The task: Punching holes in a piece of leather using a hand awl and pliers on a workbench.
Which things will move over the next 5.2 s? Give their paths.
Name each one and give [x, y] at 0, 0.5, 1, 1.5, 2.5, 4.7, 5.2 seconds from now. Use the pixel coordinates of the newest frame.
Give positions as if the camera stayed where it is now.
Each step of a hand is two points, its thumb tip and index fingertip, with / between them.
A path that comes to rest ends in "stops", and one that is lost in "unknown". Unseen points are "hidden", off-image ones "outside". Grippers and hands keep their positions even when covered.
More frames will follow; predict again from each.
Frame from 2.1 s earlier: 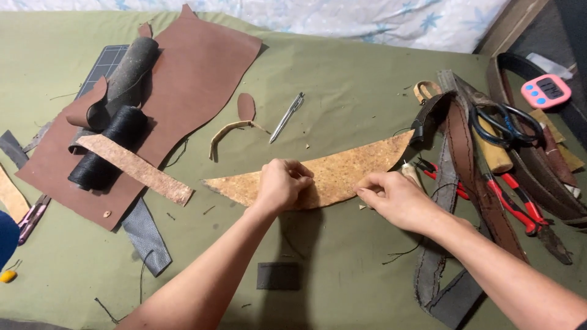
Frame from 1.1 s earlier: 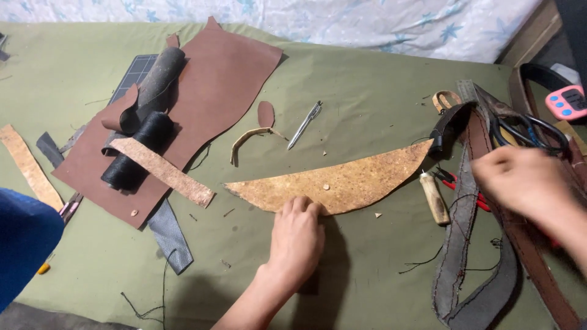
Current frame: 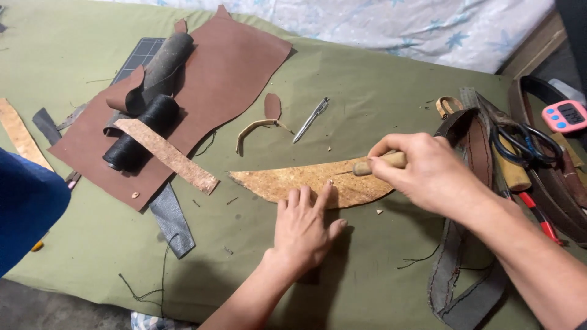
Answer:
wooden-handled awl: [374, 165] [363, 168] [363, 167] [361, 168] [335, 160] [350, 155] [337, 152]
red-and-black combination pliers: [543, 223] [543, 223] [543, 223] [543, 223] [543, 223] [543, 223] outside
left hand: [346, 221]/[327, 184] [347, 223]/[328, 188] [346, 225]/[328, 188] [346, 227]/[327, 191] [339, 226]/[325, 194] [347, 162]/[344, 153] [338, 159]/[336, 150]
right hand: [376, 164]/[373, 171] [357, 168]/[355, 168] [358, 167]/[355, 167] [357, 168]/[354, 170] [330, 148]/[341, 160] unknown

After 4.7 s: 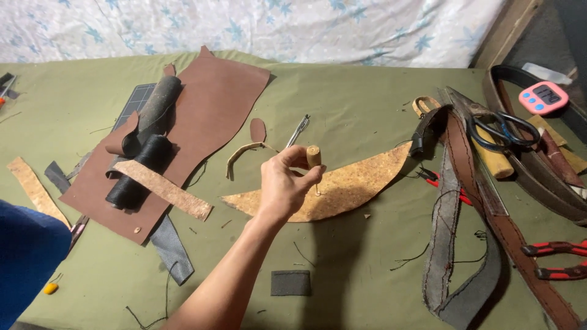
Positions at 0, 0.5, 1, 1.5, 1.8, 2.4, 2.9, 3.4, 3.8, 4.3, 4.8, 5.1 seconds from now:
wooden-handled awl: [315, 163] [306, 162] [303, 164] [304, 165] [300, 162] [303, 160] [302, 160] [303, 160] [301, 160] [302, 160] [308, 162] [306, 165]
red-and-black combination pliers: [559, 259] [537, 227] [484, 147] [319, 160] [308, 162] [306, 175] [307, 175] [307, 175] [305, 175] [328, 148] [307, 152] [294, 158]
left hand: [321, 170]/[317, 162] [312, 168]/[310, 161] [314, 170]/[308, 169] [311, 175]/[307, 165] [309, 171]/[303, 165] [310, 169]/[305, 161] [310, 168]/[304, 160] [310, 169]/[306, 160] [311, 169]/[304, 161] [316, 169]/[307, 165] [318, 167]/[313, 170] [317, 170]/[312, 167]

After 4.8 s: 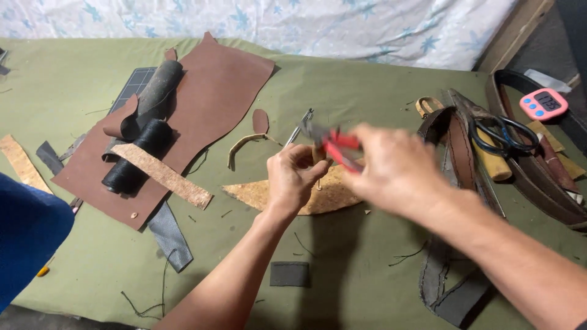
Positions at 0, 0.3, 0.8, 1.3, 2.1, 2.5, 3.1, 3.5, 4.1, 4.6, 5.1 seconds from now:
red-and-black combination pliers: [337, 145] [330, 150] [359, 82] [407, 50] [463, 21] [428, 82] [334, 160] [386, 111] [339, 111] [373, 36] [400, 81]
right hand: [346, 163]/[351, 151] [348, 159]/[354, 141] [363, 111]/[366, 89] [371, 104]/[371, 80] [393, 67]/[402, 68] [376, 125]/[374, 120] [355, 186]/[347, 165] [373, 155]/[393, 114] [344, 149]/[340, 97] [344, 90]/[347, 36] [369, 132]/[393, 71]

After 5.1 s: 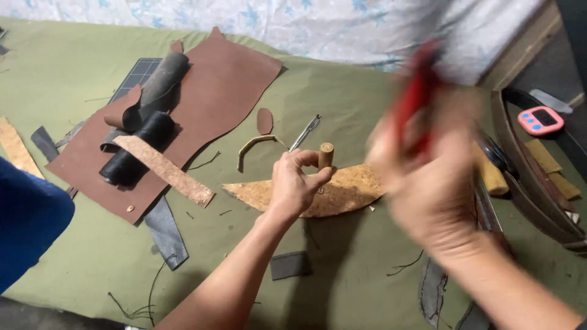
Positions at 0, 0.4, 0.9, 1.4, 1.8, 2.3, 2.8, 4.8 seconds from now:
red-and-black combination pliers: [417, 87] [378, 123] [343, 149] [345, 135] [394, 54] [373, 82] [390, 144] [374, 170]
left hand: [330, 171]/[328, 170] [329, 173]/[327, 169] [329, 171]/[324, 172] [328, 172]/[326, 169] [328, 171]/[324, 170] [325, 173]/[323, 170] [331, 173]/[321, 162] [326, 211]/[316, 181]
right hand: [383, 137]/[411, 77] [370, 152]/[391, 102] [353, 183]/[349, 135] [351, 178]/[352, 133] [368, 101]/[385, 35] [354, 138]/[363, 79] [375, 178]/[394, 144] [440, 156]/[434, 149]

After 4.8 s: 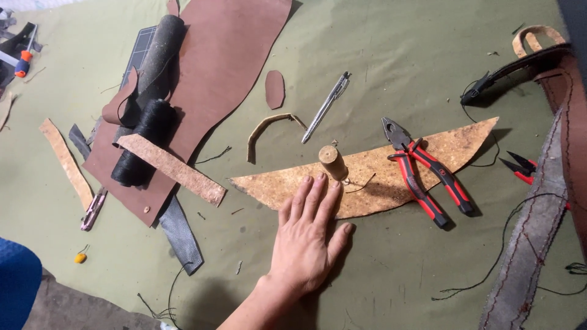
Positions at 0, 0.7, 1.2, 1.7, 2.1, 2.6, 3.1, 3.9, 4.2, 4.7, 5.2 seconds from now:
wooden-handled awl: [334, 164] [334, 164] [334, 164] [361, 177] [386, 207] [395, 202] [371, 254] [332, 272] [294, 329] [336, 264] outside
tiny round tan leather piece: [346, 182] [346, 182] [346, 182] [346, 182] [352, 190] [327, 143] [316, 144] [308, 145] [305, 147] [302, 146] [286, 116]
left hand: [349, 227]/[338, 185] [350, 227]/[339, 186] [351, 226]/[340, 186] [354, 215]/[345, 193] [342, 221]/[341, 194] [315, 183]/[317, 165] [269, 159]/[293, 147] [285, 159]/[302, 143] [290, 167]/[300, 152] [282, 176]/[306, 159] [248, 152]/[278, 143]

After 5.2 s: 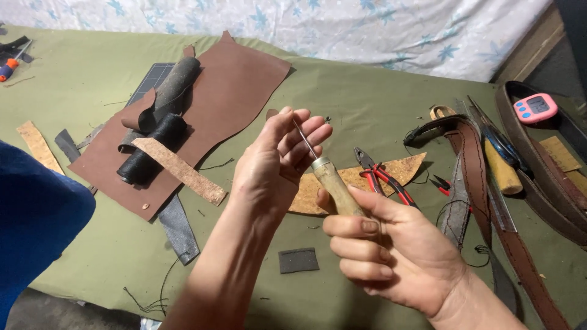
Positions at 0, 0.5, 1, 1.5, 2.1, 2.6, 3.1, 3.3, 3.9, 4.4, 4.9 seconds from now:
wooden-handled awl: [331, 182] [331, 198] [339, 195] [332, 206] [337, 187] [340, 192] [345, 190] [343, 190] [345, 201] [342, 204] [346, 201]
tiny round tan leather piece: [293, 119] [297, 151] [306, 150] [300, 161] [303, 147] [301, 152] [310, 153] [307, 153] [307, 159] [306, 157] [304, 154]
left hand: [293, 113]/[305, 116] [297, 153]/[309, 150] [303, 140]/[312, 147] [301, 163]/[308, 160] [299, 145]/[302, 142] [296, 157]/[300, 151] [307, 158]/[312, 153] [304, 156]/[310, 155] [303, 161]/[310, 159] [301, 162]/[308, 153] [304, 162]/[306, 159]
right hand: [354, 190]/[326, 200] [345, 201]/[327, 207] [342, 208]/[352, 232] [341, 205]/[319, 219] [341, 198]/[339, 221] [343, 210]/[359, 219] [355, 200]/[341, 221] [353, 203]/[341, 223] [347, 218]/[356, 234] [352, 206]/[327, 227] [348, 221]/[347, 223]

